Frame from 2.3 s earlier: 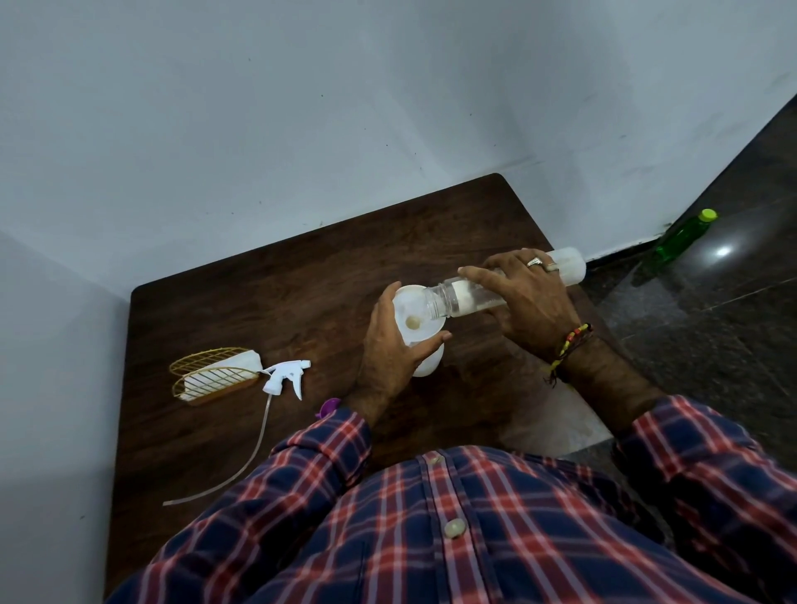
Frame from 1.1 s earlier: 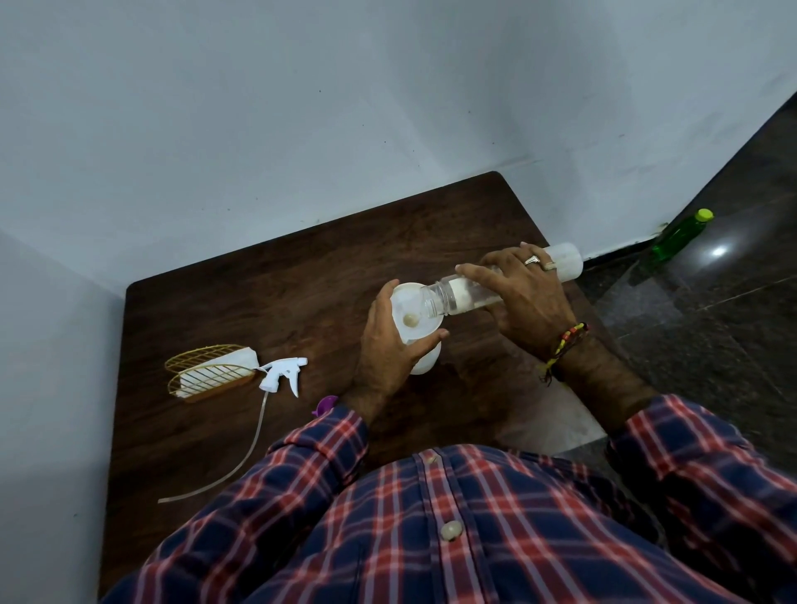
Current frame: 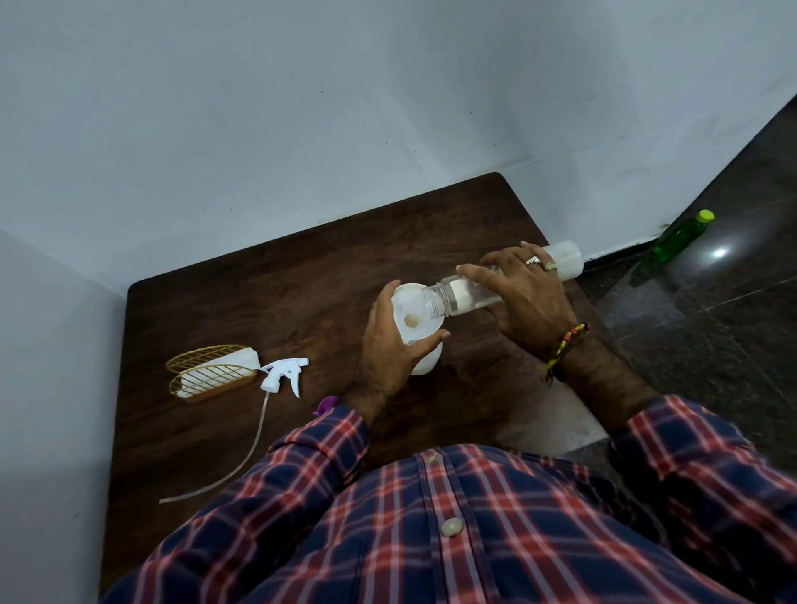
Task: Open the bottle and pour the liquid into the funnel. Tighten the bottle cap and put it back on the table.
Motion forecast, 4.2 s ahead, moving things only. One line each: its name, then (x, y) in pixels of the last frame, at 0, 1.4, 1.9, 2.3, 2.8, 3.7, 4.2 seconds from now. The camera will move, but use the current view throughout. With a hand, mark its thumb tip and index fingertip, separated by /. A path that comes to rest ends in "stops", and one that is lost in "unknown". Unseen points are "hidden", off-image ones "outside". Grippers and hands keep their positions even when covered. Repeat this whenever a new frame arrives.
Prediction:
clear plastic water bottle: (502, 280) (502, 279) (493, 298) (480, 311) (426, 348) (332, 337) (309, 328)
purple bottle cap: (326, 405) (326, 405) (326, 405) (326, 405) (305, 367) (232, 241) (240, 246)
white funnel: (416, 311) (417, 312) (414, 312) (395, 325) stops
left hand: (444, 332)/(396, 280) (445, 331)/(397, 281) (447, 331)/(394, 278) (426, 329)/(372, 283) (344, 389)/(326, 372) (244, 244)/(224, 226) (265, 249)/(229, 233)
right hand: (495, 301)/(468, 267) (496, 299)/(466, 265) (473, 319)/(469, 271) (454, 323)/(473, 281) (398, 363)/(423, 315) (307, 342)/(318, 299) (266, 331)/(282, 276)

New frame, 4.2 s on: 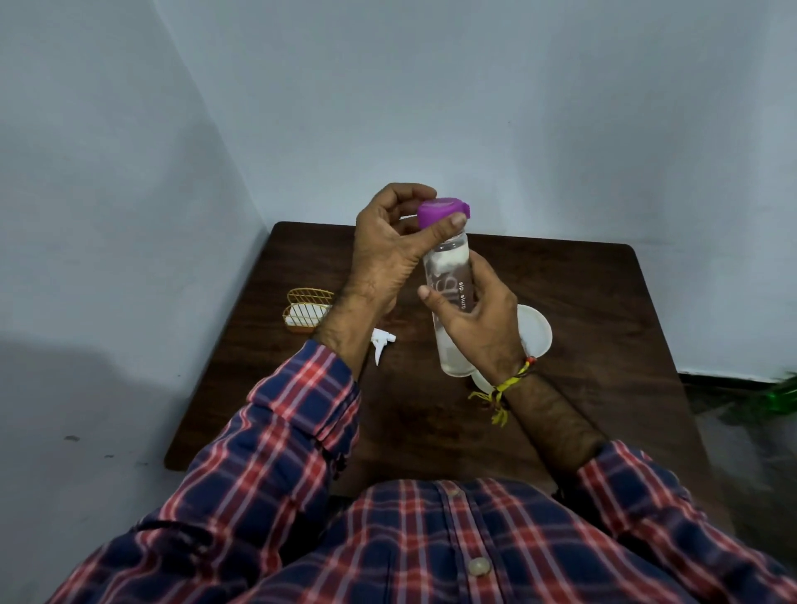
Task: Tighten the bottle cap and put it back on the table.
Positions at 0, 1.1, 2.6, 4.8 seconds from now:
clear plastic water bottle: (452, 299) (451, 307) (449, 324) (346, 216)
purple bottle cap: (443, 212) (436, 203) (434, 225) (348, 184)
left hand: (457, 222)/(430, 201) (404, 211)/(407, 201) (423, 219)/(424, 214) (349, 353)/(281, 341)
right hand: (422, 286)/(448, 250) (443, 277)/(450, 258) (438, 297)/(443, 277) (333, 216)/(357, 202)

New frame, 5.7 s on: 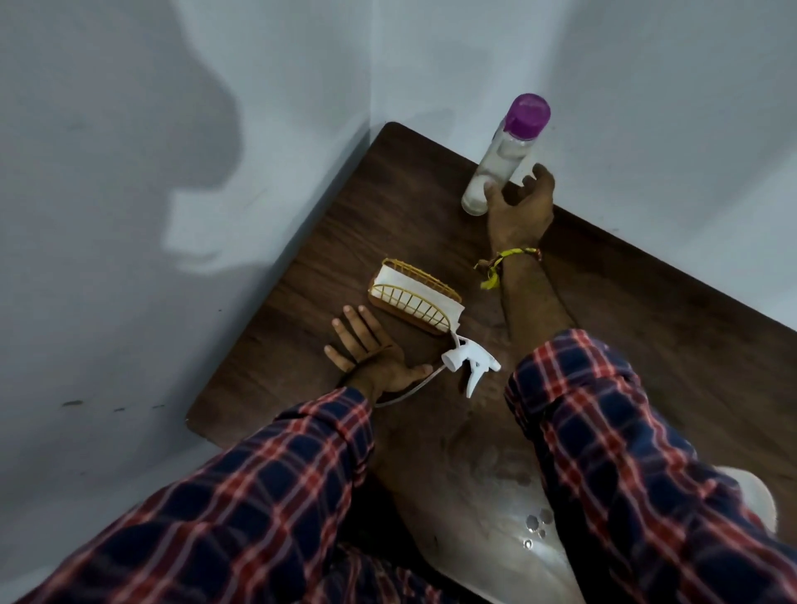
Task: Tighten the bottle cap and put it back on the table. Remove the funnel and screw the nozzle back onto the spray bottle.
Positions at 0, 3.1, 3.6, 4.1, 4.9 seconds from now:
white funnel: (750, 497) (710, 424) (575, 268) (566, 243) (553, 250)
white trigger nozzle with tube: (471, 360) (471, 360) (471, 360) (471, 360) (492, 359)
left hand: (439, 371)/(354, 311) (727, 400)/(737, 385) (571, 251)/(575, 235) (554, 246)/(565, 240) (528, 264)/(550, 253)

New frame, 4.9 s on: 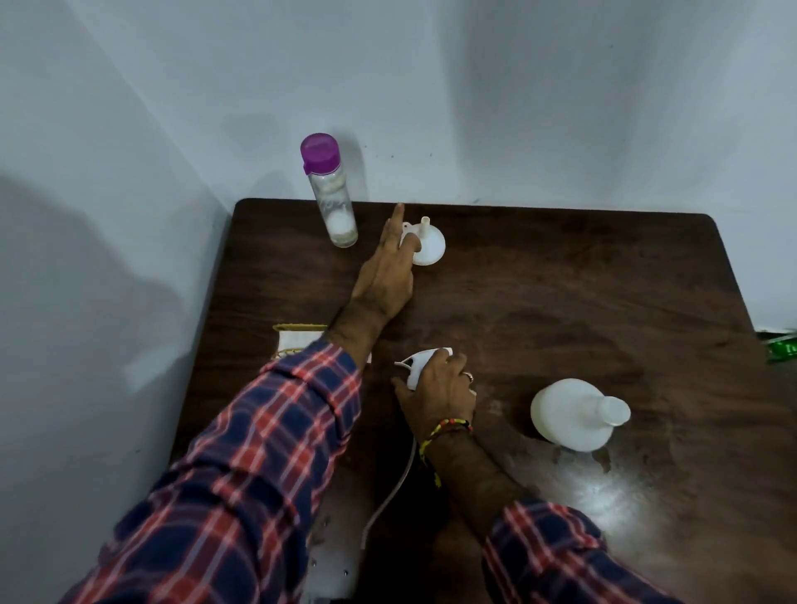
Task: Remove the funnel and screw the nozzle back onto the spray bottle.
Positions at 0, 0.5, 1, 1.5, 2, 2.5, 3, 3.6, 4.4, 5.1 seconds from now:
white trigger nozzle with tube: (425, 364) (464, 299) outside outside outside outside (635, 362) (602, 382) (616, 389) (602, 390)
translucent white spray bottle: (575, 413) (575, 413) (575, 413) (575, 413) (575, 413) (578, 417) (575, 417) (566, 416) (566, 428) (553, 420)
left hand: (403, 268)/(415, 250) (381, 328)/(395, 303) (544, 384)/(543, 362) (655, 397)/(668, 384) (630, 392)/(649, 378) (638, 443)/(611, 385) (627, 426)/(609, 395) (614, 426)/(585, 391) (621, 417)/(598, 402) (589, 451)/(583, 392)
right hand: (398, 369)/(448, 350) (451, 331)/(472, 320) (792, 279)/(787, 267) outside outside outside (644, 403)/(640, 380) (611, 410)/(596, 390) (606, 416)/(627, 411) (609, 417)/(598, 401)

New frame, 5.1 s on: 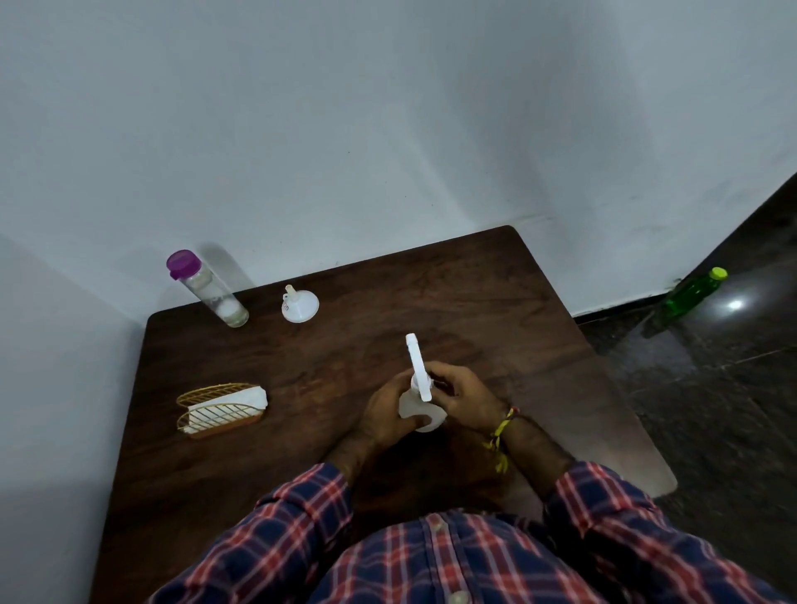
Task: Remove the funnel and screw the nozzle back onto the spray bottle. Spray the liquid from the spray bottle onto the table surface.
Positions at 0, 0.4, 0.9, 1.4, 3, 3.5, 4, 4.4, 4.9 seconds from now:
white trigger nozzle with tube: (418, 367) (419, 363) (432, 358) (394, 409) (406, 429) (457, 411) (473, 359) (486, 269) (437, 210)
translucent white spray bottle: (422, 410) (416, 401) (431, 411) (479, 494) (523, 458) (577, 463) (536, 433) (500, 347) (445, 271)
left hand: (428, 418)/(418, 376) (427, 392)/(419, 376) (388, 426)/(379, 405) (341, 478)/(318, 440) (353, 463)/(336, 430) unknown
right hand: (420, 384)/(410, 375) (412, 383)/(418, 367) (415, 353)/(411, 346) (378, 414)/(400, 416) (394, 435)/(424, 436) (433, 415)/(458, 408) (459, 369)/(472, 373) (459, 280)/(466, 280) (421, 239)/(434, 227)

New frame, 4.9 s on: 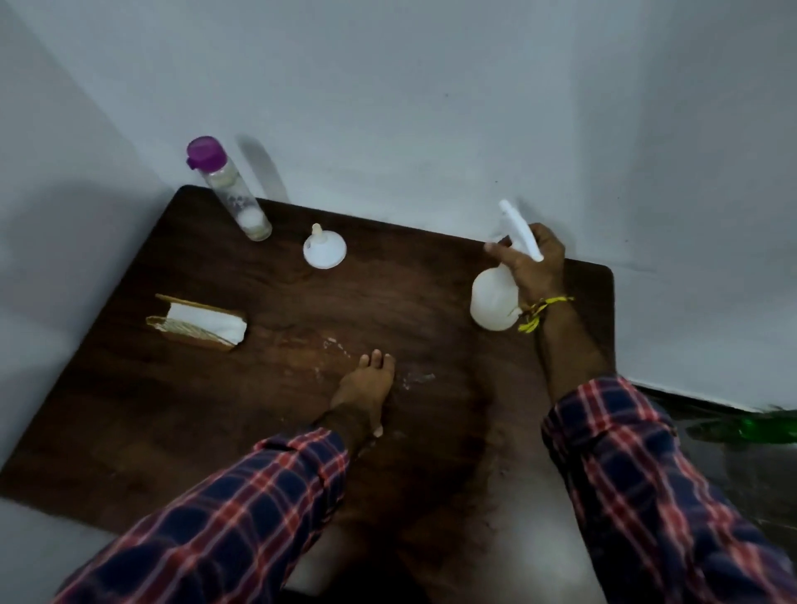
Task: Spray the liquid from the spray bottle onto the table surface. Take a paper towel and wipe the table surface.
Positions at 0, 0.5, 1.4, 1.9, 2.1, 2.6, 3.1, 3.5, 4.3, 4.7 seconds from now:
translucent white spray bottle: (496, 298) (492, 270) (499, 259) stops
white paper towel: hidden hidden hidden hidden hidden hidden hidden (179, 316) (218, 332) (270, 398)
left hand: (371, 430)/(385, 349) (368, 431)/(384, 350) (369, 432)/(385, 352) (352, 421)/(360, 371) (279, 437)/(284, 396) (209, 445)/(168, 374) (215, 452)/(174, 378) (214, 451)/(174, 377) (210, 449)/(164, 375) (234, 407)/(253, 405)
right hand: (484, 251)/(509, 244) (497, 239)/(512, 235) (525, 249)/(524, 217) (469, 377)/(483, 354) (411, 412)/(417, 408) (262, 386)/(267, 381) (229, 322)/(240, 318) (208, 318)/(211, 314) (238, 300)/(252, 285) (292, 369)/(288, 361)

